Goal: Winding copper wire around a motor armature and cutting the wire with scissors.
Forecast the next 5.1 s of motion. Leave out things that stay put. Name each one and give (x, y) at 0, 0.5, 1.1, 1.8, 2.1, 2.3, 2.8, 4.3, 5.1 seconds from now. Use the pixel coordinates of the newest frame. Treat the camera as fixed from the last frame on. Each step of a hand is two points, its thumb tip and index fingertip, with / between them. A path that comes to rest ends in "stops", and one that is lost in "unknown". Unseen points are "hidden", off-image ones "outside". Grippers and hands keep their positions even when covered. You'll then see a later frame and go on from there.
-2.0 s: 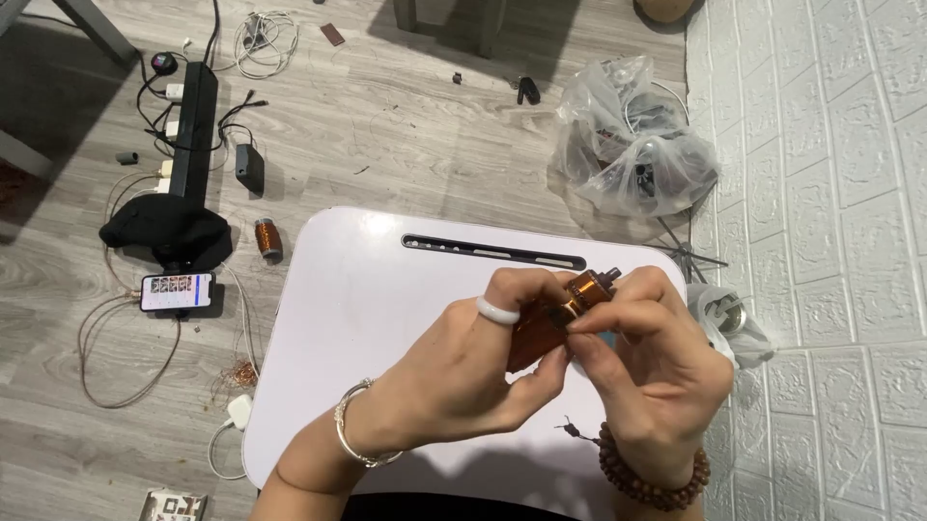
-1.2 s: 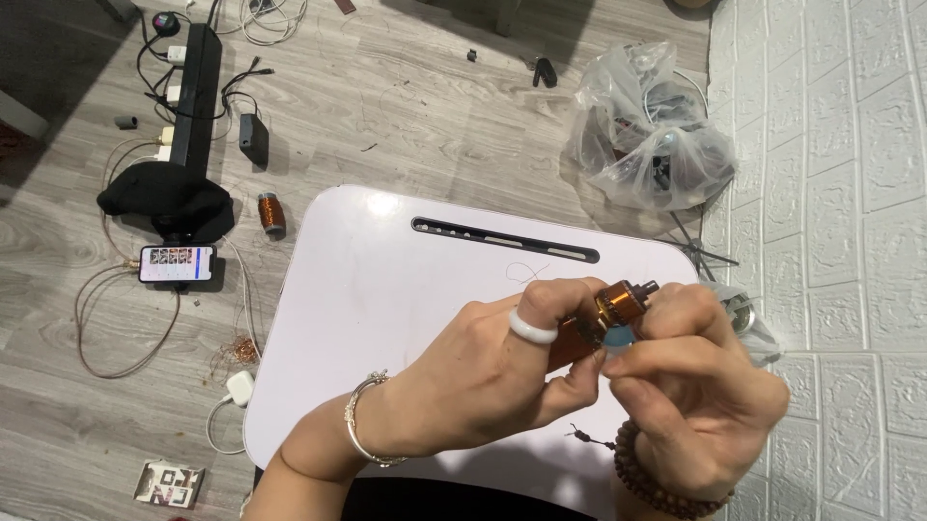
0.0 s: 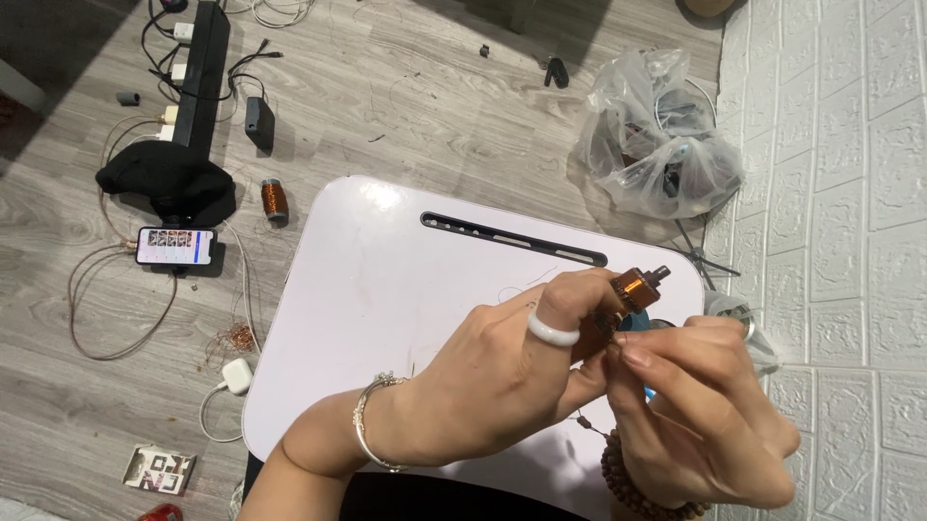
right hand: (609, 350)/(638, 351) (621, 334)/(641, 339) (631, 329)/(646, 344) (632, 334)/(639, 338) (617, 336)/(635, 336) (618, 345)/(633, 342) (632, 349)/(641, 356) (626, 353)/(632, 348) (654, 355)/(679, 336)

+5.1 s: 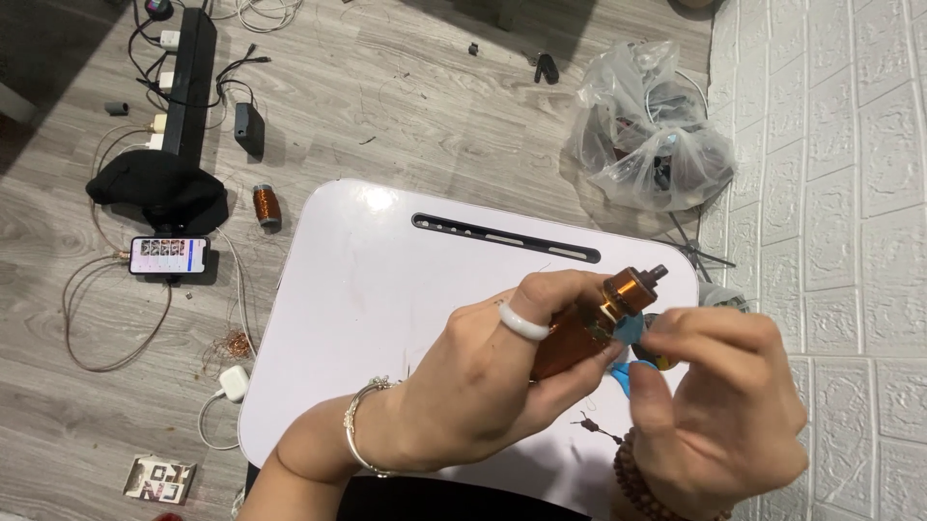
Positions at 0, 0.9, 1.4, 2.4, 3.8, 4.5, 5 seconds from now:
copper-wound motor armature: (587, 327) (579, 336) (585, 344) (582, 338) (591, 350) (584, 358) (572, 354)
left hand: (609, 357)/(603, 284) (612, 365)/(600, 283) (621, 373)/(606, 294) (593, 354)/(586, 313) (570, 348)/(562, 340) (554, 334)/(537, 333) (546, 333)/(527, 335)
right hand: (644, 354)/(669, 334) (621, 346)/(631, 334) (628, 354)/(636, 346) (627, 362)/(636, 351) (619, 373)/(632, 356) (615, 380)/(628, 361) (577, 382)/(604, 346)

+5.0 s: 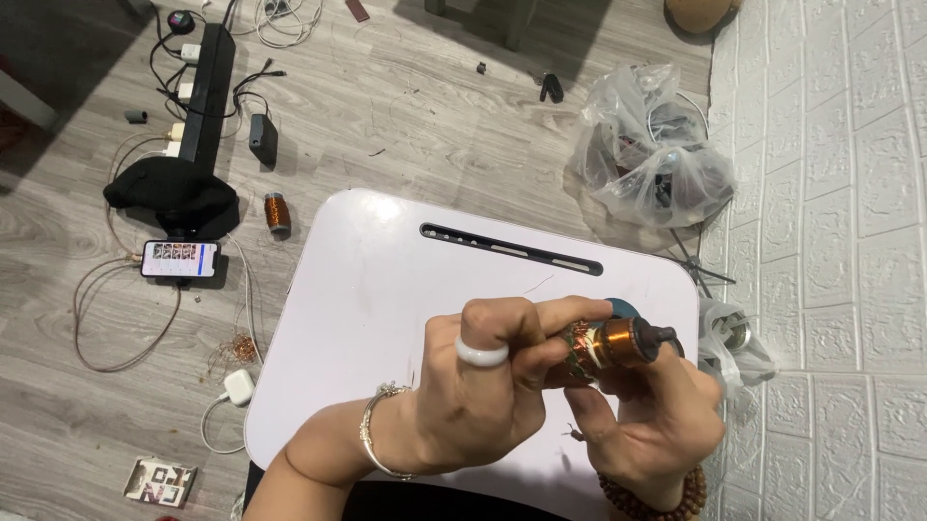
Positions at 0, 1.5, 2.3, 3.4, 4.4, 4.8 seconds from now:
copper-wound motor armature: (574, 357) (609, 341) (630, 362) (595, 319) (668, 364) (614, 357)
left hand: (549, 335)/(531, 337) (570, 366)/(603, 354) (588, 351)/(623, 346) (569, 298)/(583, 289) (551, 301)/(556, 277) (606, 351)/(597, 324)
right hand: (578, 386)/(604, 353) (608, 368)/(608, 315) (626, 381)/(606, 330) (622, 323)/(586, 312) (698, 382)/(646, 345) (635, 363)/(602, 327)

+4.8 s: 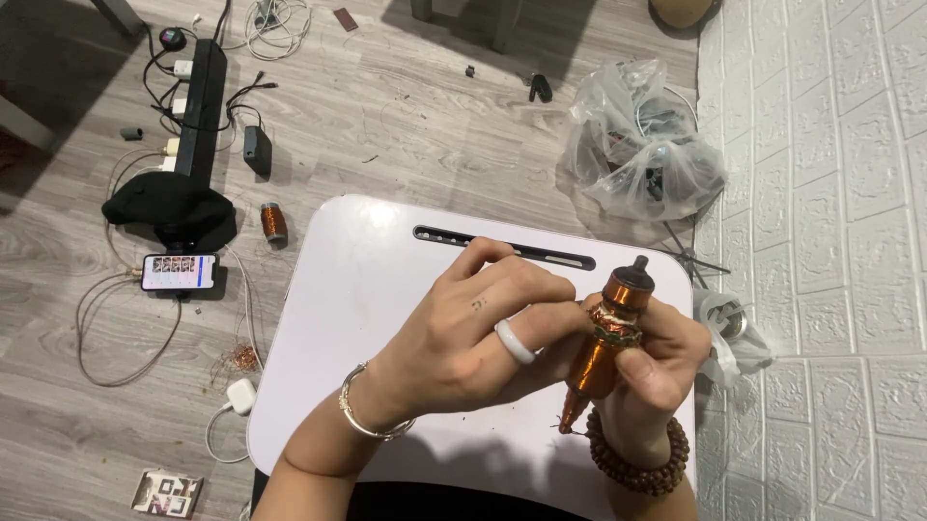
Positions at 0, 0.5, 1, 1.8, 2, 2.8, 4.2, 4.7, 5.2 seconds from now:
copper-wound motor armature: (604, 346) (607, 347) (677, 370) (593, 293) (583, 301) (544, 284) (574, 286) (566, 277) (570, 294)
left hand: (591, 338)/(580, 311) (570, 296)/(559, 292) (476, 212)/(483, 213) (605, 324)/(625, 246) (600, 328)/(615, 256) (565, 314)/(568, 234) (573, 303)/(577, 245) (575, 305)/(566, 239) (589, 324)/(573, 248)
right hand: (623, 350)/(591, 317) (634, 355)/(595, 332) (718, 388)/(678, 351) (616, 333)/(616, 268) (630, 329)/(644, 292) (601, 296)/(598, 288) (587, 290)/(593, 297) (584, 292)/(597, 296) (602, 319)/(616, 313)

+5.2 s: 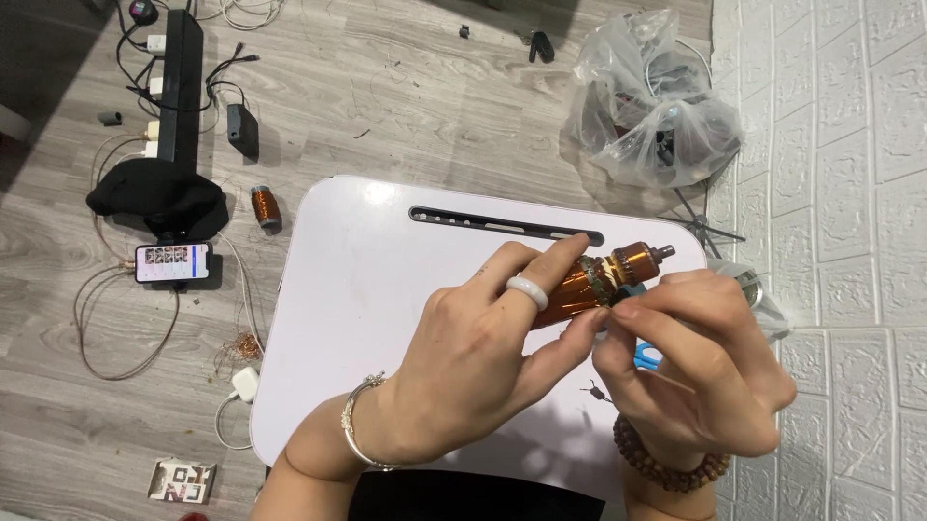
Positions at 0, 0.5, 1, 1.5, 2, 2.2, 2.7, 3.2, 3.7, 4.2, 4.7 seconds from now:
copper-wound motor armature: (577, 287) (580, 300) (573, 298) (567, 295) (571, 300) (571, 304) (570, 304) (573, 307) (568, 305) (570, 308) (571, 316)
left hand: (597, 319)/(579, 235) (602, 327)/(581, 246) (597, 322)/(573, 242) (589, 317)/(565, 241) (590, 325)/(568, 241) (587, 332)/(569, 248) (579, 331)/(567, 248) (585, 334)/(571, 250) (580, 335)/(573, 252) (590, 326)/(579, 270) (589, 340)/(585, 280)
right hand: (612, 316)/(628, 307) (624, 323)/(631, 325) (620, 321)/(623, 317) (617, 323)/(605, 320) (614, 328)/(609, 327) (608, 327)/(621, 328) (607, 340)/(625, 324) (623, 328)/(640, 324) (612, 337)/(628, 320) (621, 330)/(611, 317) (608, 333)/(624, 323)

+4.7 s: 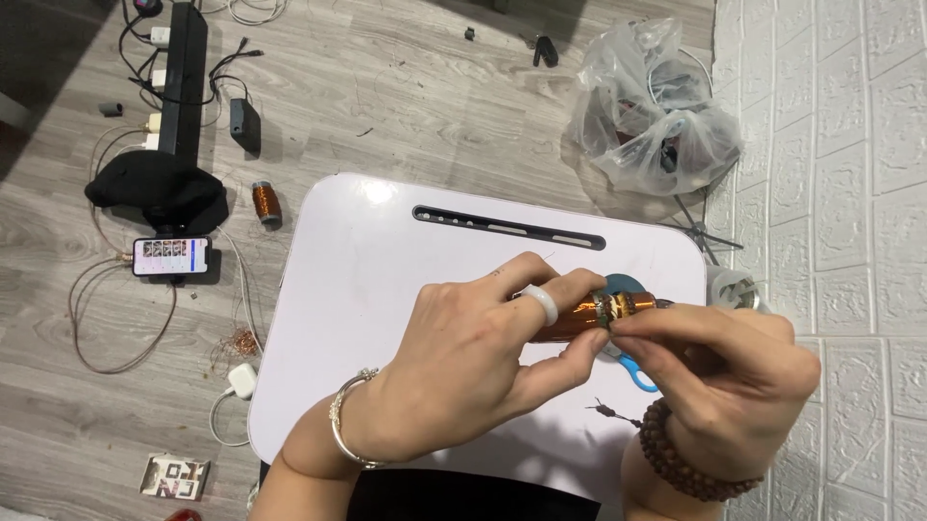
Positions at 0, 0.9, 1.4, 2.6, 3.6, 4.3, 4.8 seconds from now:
copper-wound motor armature: (581, 314) (564, 278) (568, 286) (574, 277) (577, 285) (563, 293) (563, 290)
left hand: (598, 338)/(595, 279) (582, 299)/(592, 238) (585, 308)/(593, 246) (588, 284)/(619, 219) (569, 277)/(623, 224) (579, 316)/(619, 242) (582, 315)/(598, 245)
right hand: (615, 333)/(632, 323) (587, 313)/(590, 292) (605, 316)/(598, 328) (617, 320)/(601, 303) (628, 319)/(609, 324) (625, 329)/(607, 337) (632, 326)/(620, 306)

